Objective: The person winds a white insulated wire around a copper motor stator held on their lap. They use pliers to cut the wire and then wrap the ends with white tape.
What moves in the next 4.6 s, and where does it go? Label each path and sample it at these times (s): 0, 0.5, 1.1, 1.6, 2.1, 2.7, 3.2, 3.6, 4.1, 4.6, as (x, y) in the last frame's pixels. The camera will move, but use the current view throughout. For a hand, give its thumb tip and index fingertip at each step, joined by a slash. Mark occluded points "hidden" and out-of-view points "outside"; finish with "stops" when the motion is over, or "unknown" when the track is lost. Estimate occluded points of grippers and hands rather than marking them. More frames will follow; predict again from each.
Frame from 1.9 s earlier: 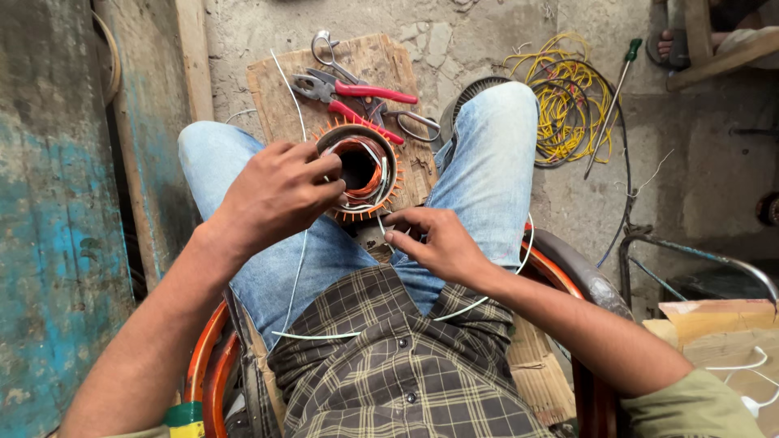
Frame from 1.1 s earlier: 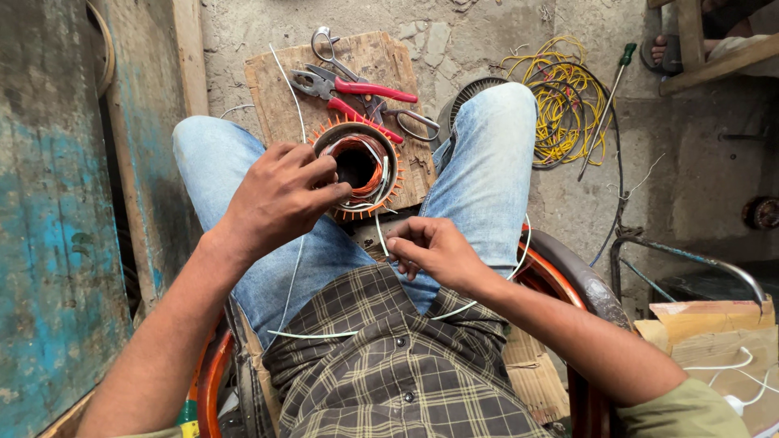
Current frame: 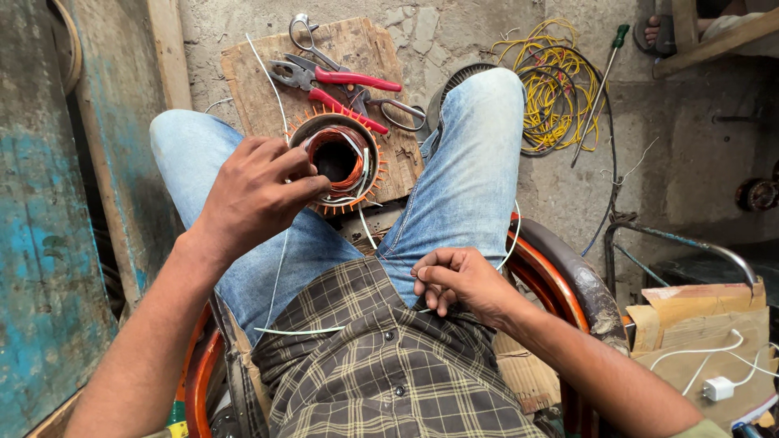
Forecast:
left hand: (317, 194)/(324, 183) (318, 194)/(323, 183) (317, 194)/(324, 182) (314, 193)/(323, 181) (314, 193)/(324, 180) (316, 196)/(323, 180) (315, 194)/(322, 181) (360, 211)/(355, 200) (421, 244)/(420, 230) (417, 255)/(414, 249)
right hand: (423, 270)/(417, 275) (427, 264)/(423, 268) (437, 242)/(440, 237) (434, 274)/(422, 253) (454, 260)/(449, 249) (447, 258)/(447, 251) (457, 251)/(456, 244) (454, 245)/(458, 242) (431, 244)/(434, 233) (440, 172)/(436, 143)

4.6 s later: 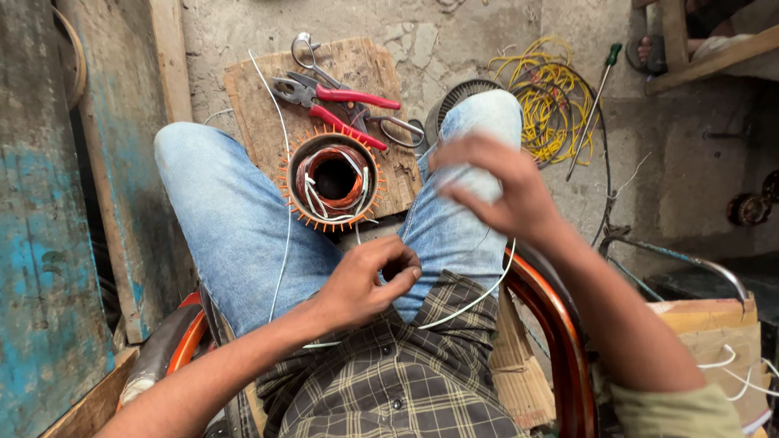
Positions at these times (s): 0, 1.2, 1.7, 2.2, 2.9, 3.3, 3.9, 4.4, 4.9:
red-handled pliers: (329, 103) (530, 270) (450, 274) (446, 273) (434, 305) (468, 300) (492, 166) (357, 81) (362, 85)
left hand: (416, 274)/(413, 268) (413, 250)/(409, 248) (414, 249)/(411, 245) (414, 259)/(407, 241) (392, 303)/(416, 271) (404, 296)/(420, 270) (401, 280)/(409, 258) stops
right hand: (440, 195)/(437, 168) (501, 295)/(493, 242) (444, 299)/(445, 247) (433, 292)/(434, 249) (425, 328)/(417, 287) (468, 325)/(449, 282) (489, 189)/(499, 178) (358, 103)/(361, 69) (427, 291)/(414, 266)

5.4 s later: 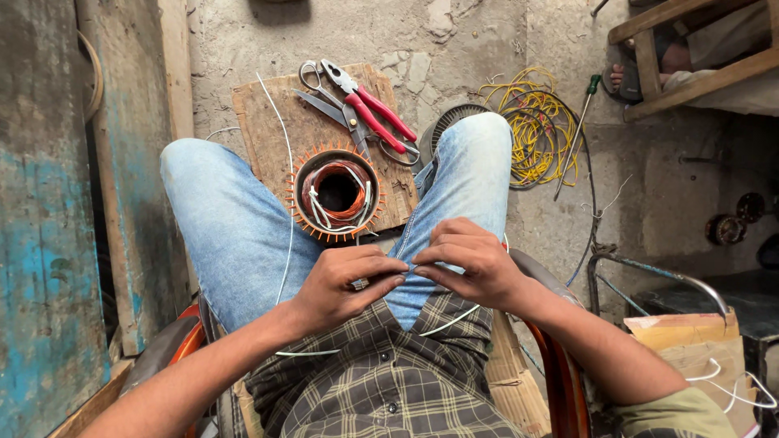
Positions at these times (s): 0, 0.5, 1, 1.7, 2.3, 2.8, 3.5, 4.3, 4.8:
left hand: (398, 282)/(402, 269) (399, 301)/(406, 288) (391, 308)/(404, 293) (394, 306)/(411, 293) (394, 308)/(410, 296) (328, 217)/(327, 195) (311, 209)/(314, 181) (326, 216)/(325, 206) (329, 218)/(324, 206)
right hand: (421, 273)/(418, 260) (432, 247)/(426, 241) (437, 53)/(431, 46) (404, 131)/(400, 132) (369, 147)/(373, 143) (400, 216)/(399, 217) (339, 218)/(344, 208) (332, 207)/(309, 185) (315, 208)/(298, 184)

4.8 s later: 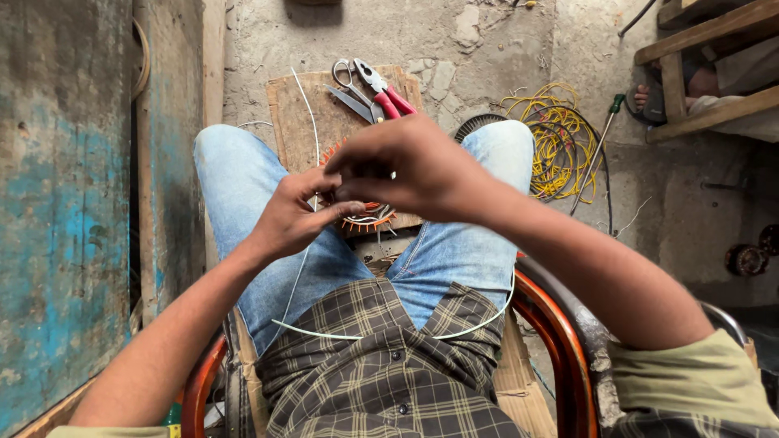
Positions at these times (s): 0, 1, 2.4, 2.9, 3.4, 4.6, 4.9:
thin copper wire: hidden (387, 214) (488, 224) (524, 258) (510, 238) (529, 205) (501, 200)
left hand: (356, 212)/(352, 199) (366, 217)/(357, 204) (378, 231)/(382, 219) (481, 259)/(504, 238) (465, 243)/(484, 233) (472, 225)/(490, 208) (467, 217)/(485, 206)
right hand: (348, 199)/(335, 174) (416, 211)/(409, 207) (588, 230)/(607, 225) (530, 272)/(551, 253) (533, 247)/(560, 240) (672, 160)/(655, 150) (532, 194)/(538, 176)

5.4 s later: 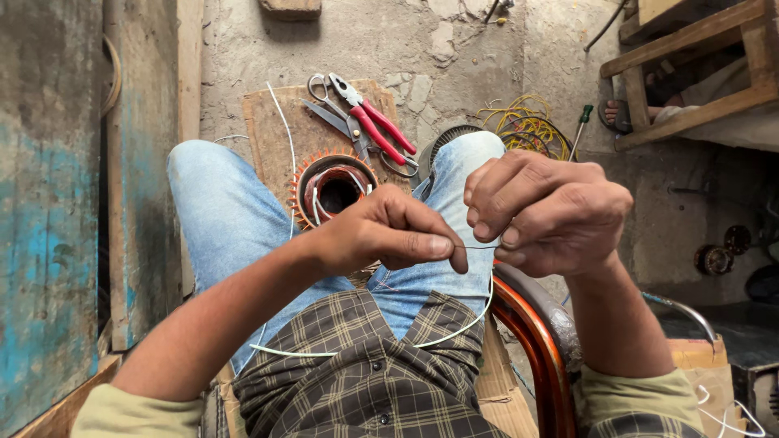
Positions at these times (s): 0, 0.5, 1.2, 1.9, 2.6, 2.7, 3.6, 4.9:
long white insulated wire: (293, 204) (293, 204) (287, 213) (384, 91) (463, 162) (431, 166) (501, 135) (457, 162)
thin copper wire: (481, 247) (448, 179) (468, 180) (484, 192) (484, 204) (475, 212) (475, 212) hidden
left hand: (442, 248)/(455, 268) (305, 151)/(302, 149) (287, 243)/(277, 231) (352, 139)/(362, 127) (437, 175)/(447, 162) (395, 163)/(406, 159) (361, 177)/(370, 167) (373, 218)/(378, 213)
right hand: (505, 248)/(513, 232) (549, 150)/(548, 140) (572, 153)/(568, 159) (562, 157)/(557, 151) (513, 166)/(523, 140) (552, 150)/(564, 131) (521, 166)/(516, 144) (396, 227)/(386, 211)

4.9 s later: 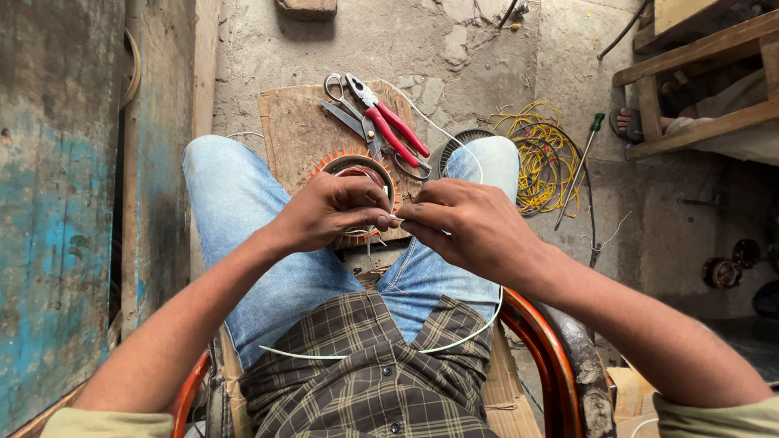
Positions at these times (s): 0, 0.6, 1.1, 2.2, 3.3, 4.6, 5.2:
red-handled pliers: (381, 116) (381, 116) (381, 116) (381, 116) (381, 116) (388, 118) (571, 5)
long white insulated wire: (478, 168) (477, 169) (480, 168) (487, 195) (494, 201) (189, 43) (398, 28)
left hand: (385, 220)/(389, 215) (372, 228)/(383, 209) (374, 223)/(381, 211) (364, 224)/(371, 220) (372, 228)/(380, 218) (43, 59)/(50, 66) (291, 94)/(293, 91)
right hand: (408, 231)/(399, 214) (413, 223)/(409, 210) (412, 228)/(409, 211) (496, 211)/(478, 218) (505, 204)/(503, 201) (391, 146)/(395, 103) (554, 57)/(557, 48)

